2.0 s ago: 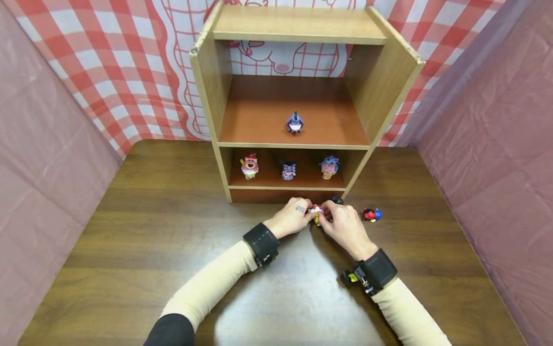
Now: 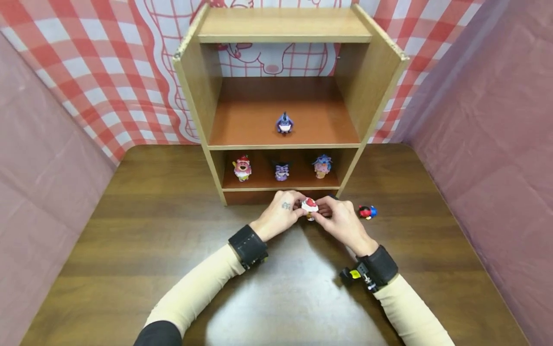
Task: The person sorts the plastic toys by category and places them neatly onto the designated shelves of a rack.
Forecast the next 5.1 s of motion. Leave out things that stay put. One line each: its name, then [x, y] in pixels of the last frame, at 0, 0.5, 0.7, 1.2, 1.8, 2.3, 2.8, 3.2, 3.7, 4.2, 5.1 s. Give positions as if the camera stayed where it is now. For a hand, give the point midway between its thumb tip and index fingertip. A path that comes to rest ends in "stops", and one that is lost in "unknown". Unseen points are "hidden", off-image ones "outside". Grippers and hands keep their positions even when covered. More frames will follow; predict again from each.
yellow figurine with white and red hat: [309, 208] [313, 199] [315, 195] [320, 187] [330, 172] [334, 159] [337, 144] [336, 132] [336, 128] [337, 124] [337, 117]
left hand: [313, 205] [317, 196] [319, 193] [324, 185] [334, 169] [335, 152] [338, 134] [338, 125] [339, 121] [340, 120] [340, 114]
right hand: [317, 209] [321, 201] [323, 199] [328, 192] [339, 176] [343, 164] [347, 148] [347, 137] [346, 132] [347, 128] [343, 126]

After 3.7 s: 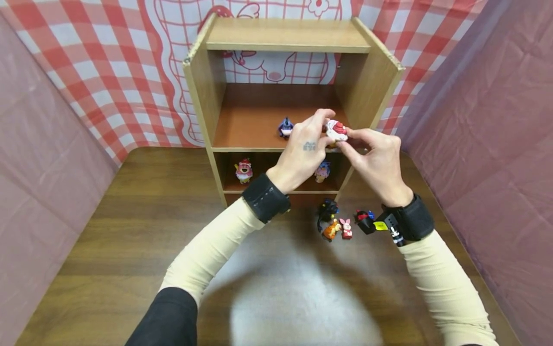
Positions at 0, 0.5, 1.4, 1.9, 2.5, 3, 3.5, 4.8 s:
yellow figurine with white and red hat: [336, 133] [337, 129] [337, 123] stops
left hand: [339, 126] [340, 125] [339, 120] [339, 118] [334, 118] [335, 119] [340, 164] [333, 208]
right hand: [346, 137] [346, 133] [343, 131] [341, 130] [342, 132] [351, 136] [360, 168] [340, 208]

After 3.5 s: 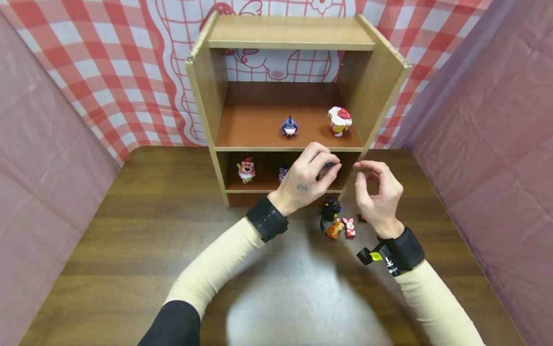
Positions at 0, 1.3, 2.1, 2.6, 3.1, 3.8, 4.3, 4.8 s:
Pikachu figurine with dark eared hood: [331, 210] [334, 212] [320, 212] [307, 216] [295, 218] [284, 217] [278, 216] [266, 215]
left hand: [344, 164] [336, 208] [322, 209] [310, 211] [296, 215] [289, 217] [282, 215] [271, 215]
right hand: [364, 168] [343, 207] [331, 211] [316, 212] [305, 217] [295, 219] [287, 217] [276, 216]

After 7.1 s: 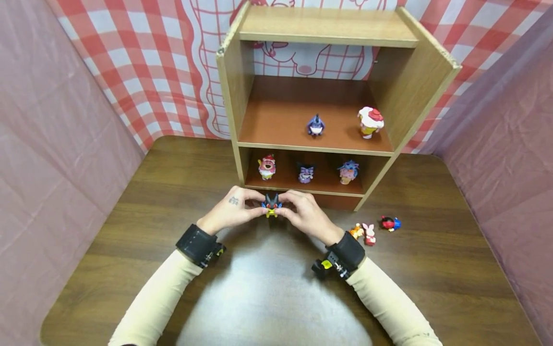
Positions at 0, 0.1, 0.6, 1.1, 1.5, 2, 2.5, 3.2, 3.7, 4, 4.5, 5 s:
Pikachu figurine with dark eared hood: [271, 205] [271, 204] [271, 197] [270, 186] [270, 177] [270, 165] [271, 150] [270, 130] [269, 126] [269, 122] [268, 117] [268, 116]
left hand: [273, 208] [273, 206] [272, 198] [271, 189] [272, 180] [271, 167] [272, 152] [270, 132] [268, 127] [267, 122] [264, 115] [264, 113]
right hand: [280, 207] [280, 206] [279, 198] [280, 188] [281, 180] [281, 166] [283, 151] [280, 131] [278, 126] [279, 122] [278, 117] [278, 114]

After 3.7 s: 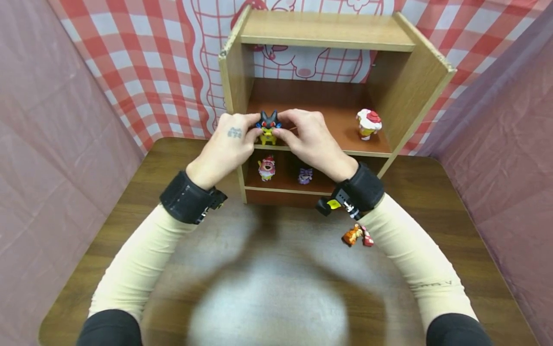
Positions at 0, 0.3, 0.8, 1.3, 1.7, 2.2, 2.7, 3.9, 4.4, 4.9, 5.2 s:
orange Tigger figurine: [352, 235] [352, 235] [352, 235] [352, 235] [352, 235] [352, 235] [352, 235] [352, 235] [364, 234] [362, 233] [357, 232]
left hand: [269, 128] [268, 124] [265, 116] [264, 115] [263, 116] [260, 128] [274, 147] [355, 213] [361, 228] [360, 233] [355, 235]
right hand: [278, 127] [279, 123] [278, 118] [278, 116] [282, 117] [318, 143] [372, 180] [375, 226] [367, 235] [362, 233] [356, 232]

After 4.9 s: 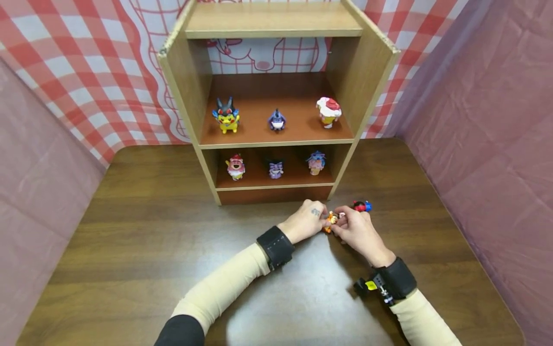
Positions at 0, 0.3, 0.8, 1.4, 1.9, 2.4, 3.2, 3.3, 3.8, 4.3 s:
orange Tigger figurine: [330, 222] [325, 221] [314, 219] [300, 217] [295, 211] [294, 200] [303, 169] [305, 165] [315, 141] [323, 109]
left hand: [333, 220] [329, 223] [316, 221] [302, 217] [297, 212] [295, 200] [305, 171] [305, 169] [314, 146] [322, 114]
right hand: [336, 220] [330, 220] [317, 220] [306, 217] [303, 211] [302, 198] [313, 170] [315, 168] [325, 143] [333, 111]

